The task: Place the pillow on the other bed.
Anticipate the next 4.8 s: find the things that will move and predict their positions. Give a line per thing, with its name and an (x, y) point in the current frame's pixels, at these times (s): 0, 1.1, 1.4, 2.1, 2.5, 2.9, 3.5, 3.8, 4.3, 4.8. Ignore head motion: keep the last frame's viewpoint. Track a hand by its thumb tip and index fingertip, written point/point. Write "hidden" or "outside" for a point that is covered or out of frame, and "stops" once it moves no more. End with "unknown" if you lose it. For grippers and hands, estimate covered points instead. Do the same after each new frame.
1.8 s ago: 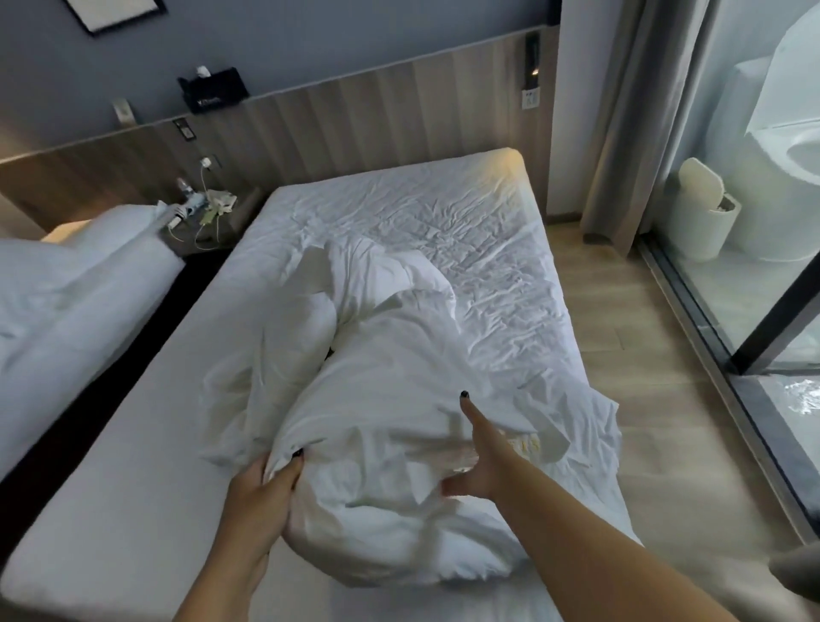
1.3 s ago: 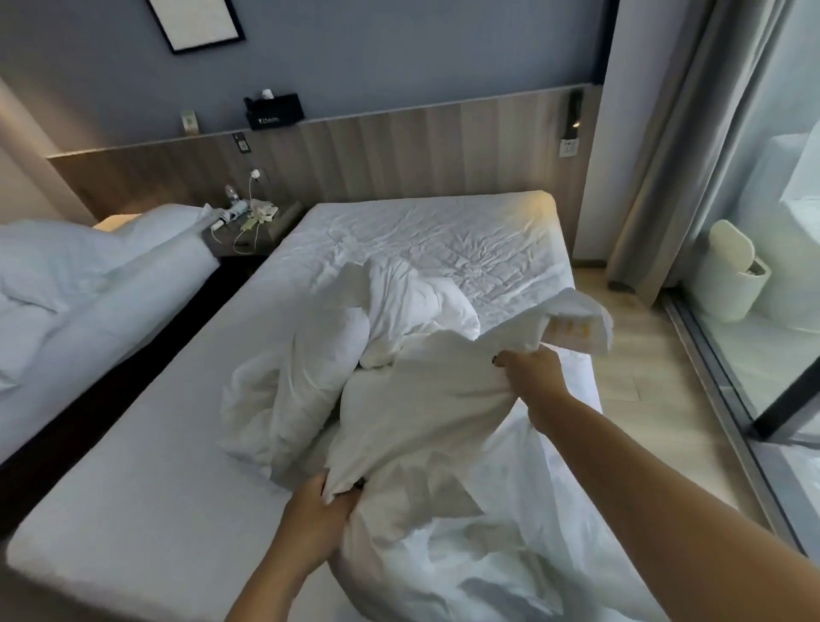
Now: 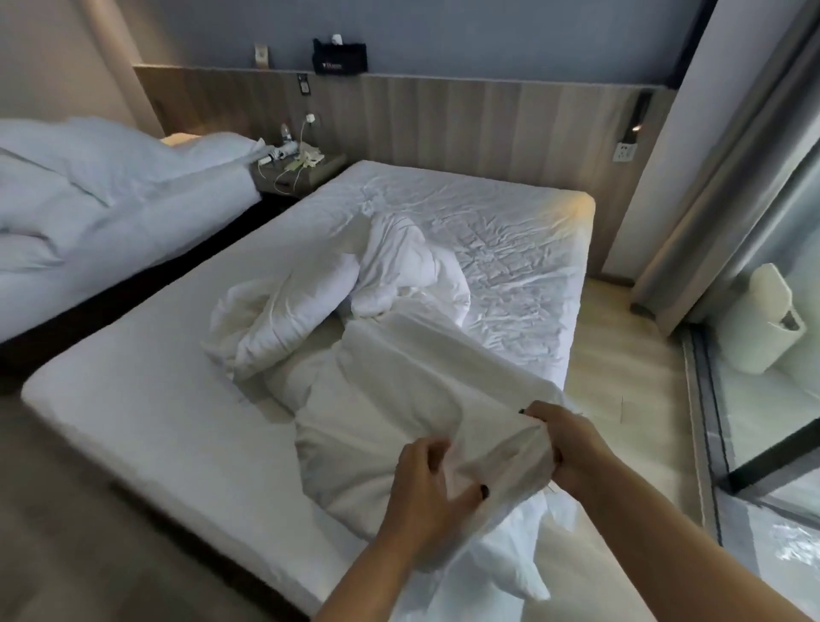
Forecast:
white quilt: (391, 385) (493, 292) (518, 249) (549, 198) (533, 182) (550, 81) (520, 164) (379, 349) (379, 349) (431, 239)
left hand: (489, 487)/(451, 448) (544, 278)/(543, 276) (557, 199)/(557, 205) (565, 182)/(538, 187) (545, 174)/(526, 181) (541, 60)/(551, 61) (544, 130)/(534, 133) (541, 170)/(531, 172) (512, 245)/(499, 260) (455, 273)/(446, 306)
right hand: (517, 416)/(518, 412) (616, 216)/(597, 227) (609, 210)/(595, 225) (587, 182)/(583, 182) (555, 130)/(552, 133) (557, 8)/outside (551, 127)/(547, 127) (543, 156)/(534, 158) (518, 197)/(512, 196) (495, 240)/(489, 240)

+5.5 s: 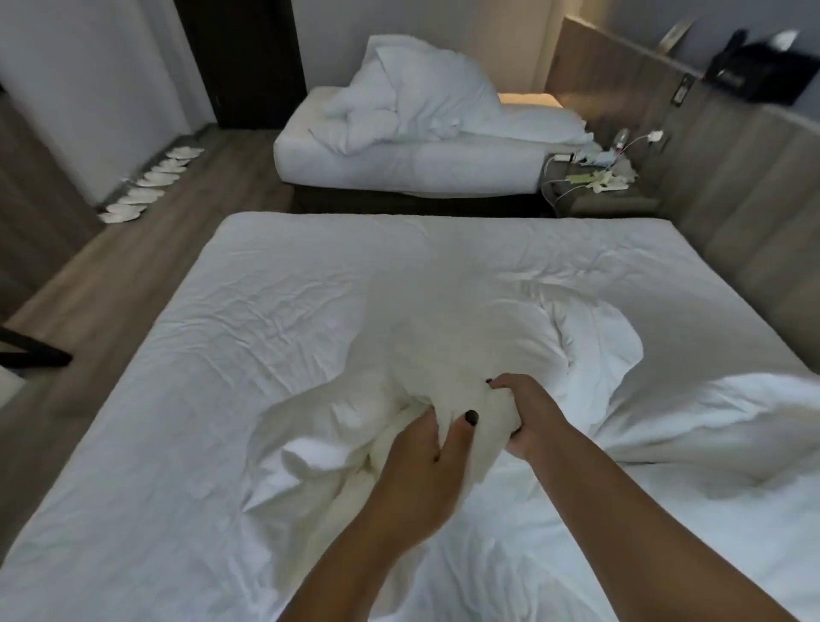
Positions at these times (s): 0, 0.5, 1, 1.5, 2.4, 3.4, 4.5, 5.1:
white quilt: (480, 365) (552, 431) (441, 431) (388, 463) (330, 415) outside (104, 438) outside
left hand: (467, 411)/(487, 412) (448, 384)/(463, 432) (279, 265)/(273, 249) (222, 455)/(220, 438) (167, 462)/(181, 438) outside (27, 374)/(36, 346) outside
right hand: (478, 390)/(481, 387) (534, 511)/(522, 475) (515, 401)/(550, 403) (473, 429)/(487, 411) (266, 429)/(269, 390) outside (45, 566)/(64, 559) outside

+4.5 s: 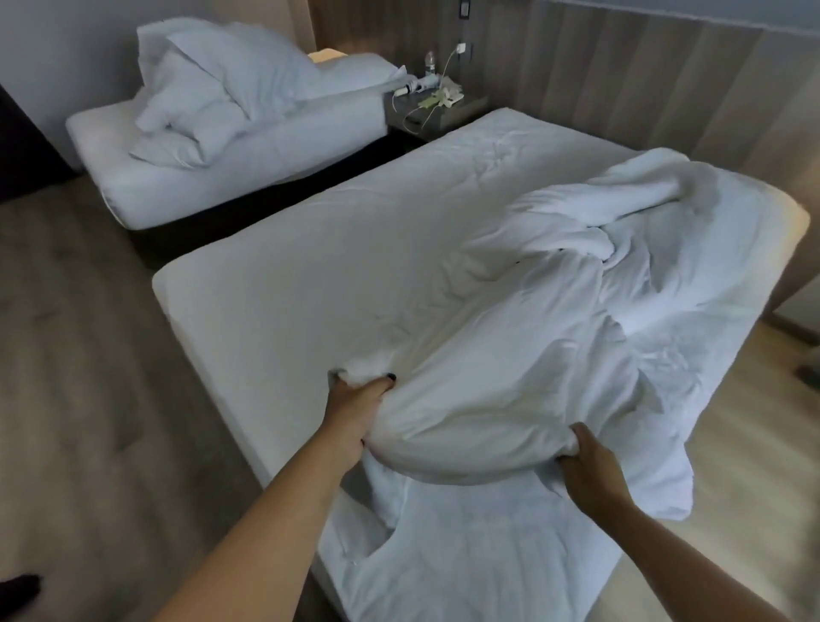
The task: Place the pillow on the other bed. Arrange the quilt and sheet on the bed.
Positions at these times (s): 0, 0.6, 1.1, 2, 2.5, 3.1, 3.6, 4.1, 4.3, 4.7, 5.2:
white quilt: (551, 327) (302, 348) (289, 263) (141, 153) (181, 200) (396, 282) (396, 282) (386, 286) (368, 289) (376, 302) (359, 313)
left hand: (395, 375)/(353, 365) (140, 372)/(130, 353) (163, 251)/(167, 235) (99, 156)/(105, 156) (120, 190)/(134, 186) (194, 354)/(229, 330) (328, 398)/(349, 355) (343, 350)/(352, 345) (334, 335)/(329, 331) (334, 443)/(316, 438) (220, 580)/(193, 598)
right hand: (561, 455)/(559, 447) (261, 476)/(268, 478) (252, 341)/(257, 352) (78, 200)/(88, 210) (95, 224)/(116, 226) (152, 401)/(157, 398) (306, 399)/(343, 394) (374, 379)/(386, 397) (394, 353)/(378, 381) (381, 399)/(378, 414) (344, 520)/(338, 497)

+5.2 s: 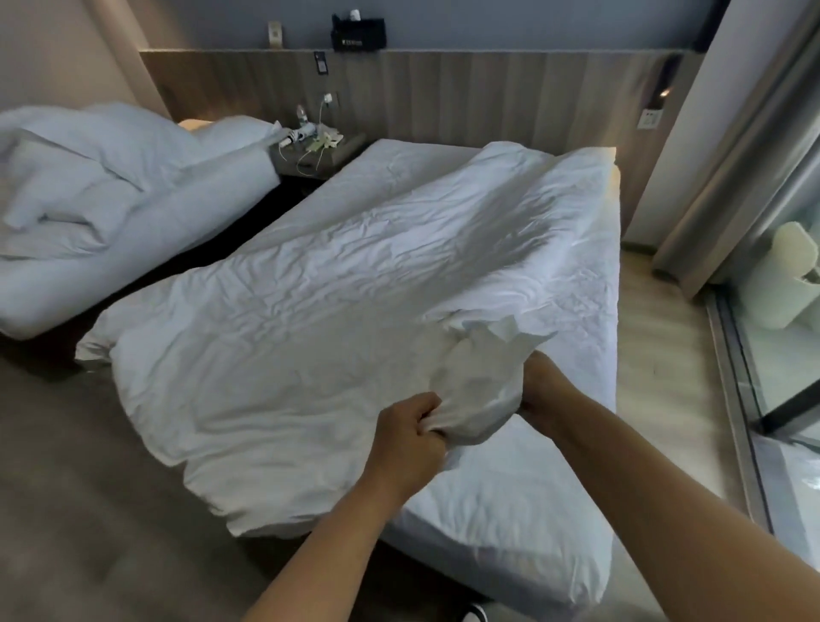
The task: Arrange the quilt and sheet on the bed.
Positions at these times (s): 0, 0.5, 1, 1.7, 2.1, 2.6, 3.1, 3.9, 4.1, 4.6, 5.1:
white quilt: (359, 308) (366, 321) (351, 324) (351, 324) (351, 324) (351, 324) (351, 324) (560, 102) (567, 76) (519, 150) (519, 152)
left hand: (429, 432)/(426, 438) (491, 522)/(468, 465) (609, 450)/(619, 426) (635, 283)/(610, 262) (645, 205)/(614, 185) (643, 162)/(606, 149) (604, 193)/(578, 176) (551, 113)/(556, 114) (559, 74)/(562, 78) (556, 153)/(552, 153) (543, 149)/(545, 158)
right hand: (487, 366)/(474, 357) (531, 452)/(513, 436) (751, 426)/(739, 420) (735, 260)/(713, 252) (718, 189)/(709, 175) (696, 137)/(691, 130) (614, 150)/(603, 141) (566, 94)/(558, 98) (556, 65)/(558, 63) (548, 129)/(548, 123) (534, 121)/(536, 131)

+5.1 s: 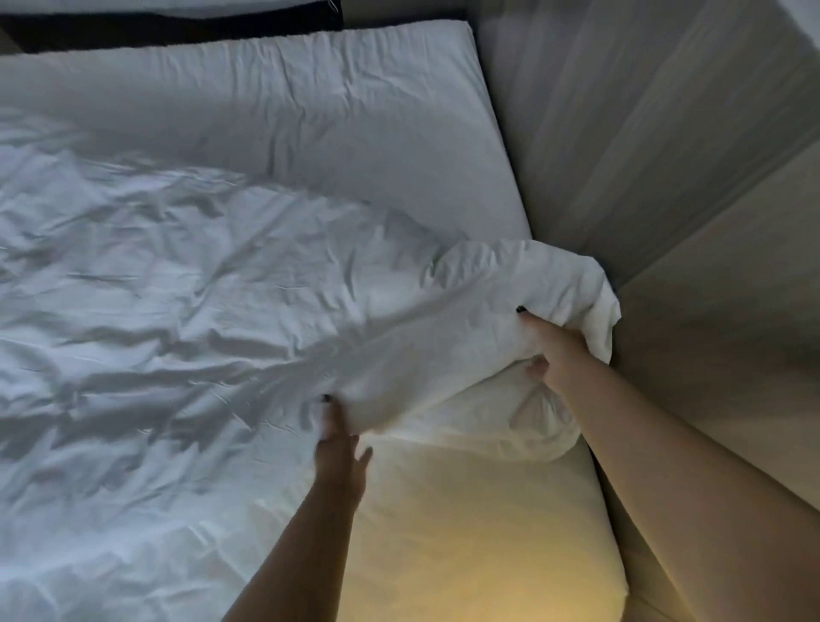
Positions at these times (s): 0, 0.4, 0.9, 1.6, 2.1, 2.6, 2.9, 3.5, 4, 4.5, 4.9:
white quilt: (256, 333) (96, 318) (98, 339) (121, 337) outside outside outside hidden hidden hidden outside
left hand: (343, 395)/(361, 409) (177, 279)/(170, 276) (228, 382)/(197, 386) (331, 459)/(252, 384) (87, 330)/outside outside outside unknown
right hand: (515, 300)/(536, 322) (472, 280)/(468, 298) (416, 239)/(453, 223) (385, 274)/(402, 261) unknown

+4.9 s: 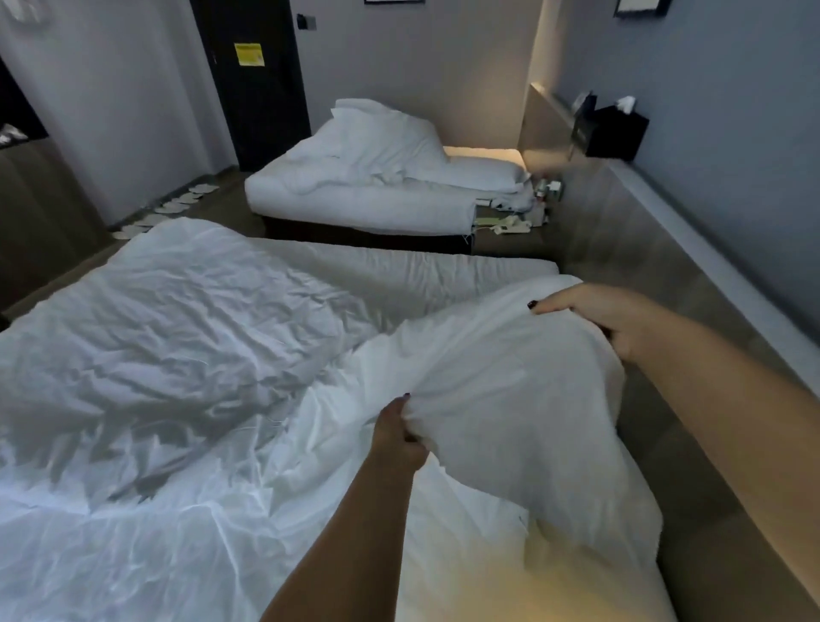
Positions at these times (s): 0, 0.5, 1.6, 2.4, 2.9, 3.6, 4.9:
white quilt: (314, 378) (287, 391) (287, 421) (488, 471) (500, 497) (528, 573) (531, 553)
left hand: (418, 399)/(431, 399) (439, 300)/(455, 307) (407, 504)/(404, 512) outside/(531, 567) outside/(497, 618) outside outside
right hand: (528, 313)/(532, 320) (559, 469)/(497, 537) (597, 487)/(611, 447) outside (618, 604)/outside outside outside

